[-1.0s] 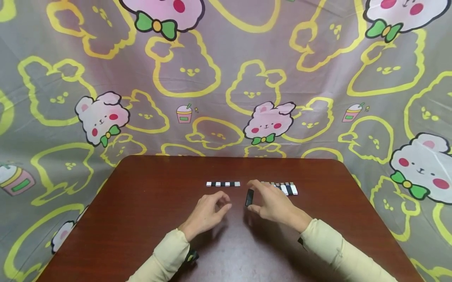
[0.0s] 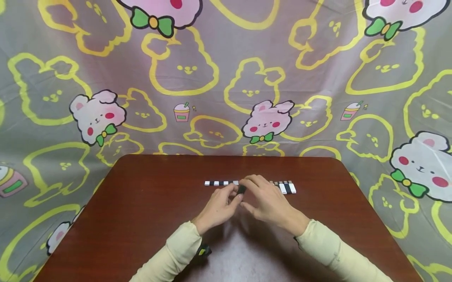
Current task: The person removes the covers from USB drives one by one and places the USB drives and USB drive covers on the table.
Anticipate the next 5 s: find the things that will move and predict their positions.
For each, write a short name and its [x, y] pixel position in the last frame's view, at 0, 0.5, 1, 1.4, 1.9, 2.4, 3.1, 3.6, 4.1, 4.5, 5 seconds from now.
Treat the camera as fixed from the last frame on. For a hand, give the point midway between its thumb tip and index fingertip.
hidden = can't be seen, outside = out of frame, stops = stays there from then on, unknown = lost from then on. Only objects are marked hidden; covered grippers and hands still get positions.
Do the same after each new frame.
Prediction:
black USB drive: [242, 189] [245, 195] [245, 206] [249, 207] [255, 182] [258, 174] [256, 185] stops
black USB drive cover: [240, 198] [236, 198] [237, 205] hidden hidden hidden hidden [235, 186] [243, 178] [244, 181] [242, 183]
left hand: [242, 197] [245, 201] [246, 211] [239, 208] [234, 197] [225, 199] [232, 196] [237, 187] [244, 177] [245, 177] [244, 180]
right hand: [240, 195] [245, 201] [249, 212] [248, 208] [256, 185] [258, 177] [259, 185] [261, 187] [267, 167] [267, 167] [266, 171]

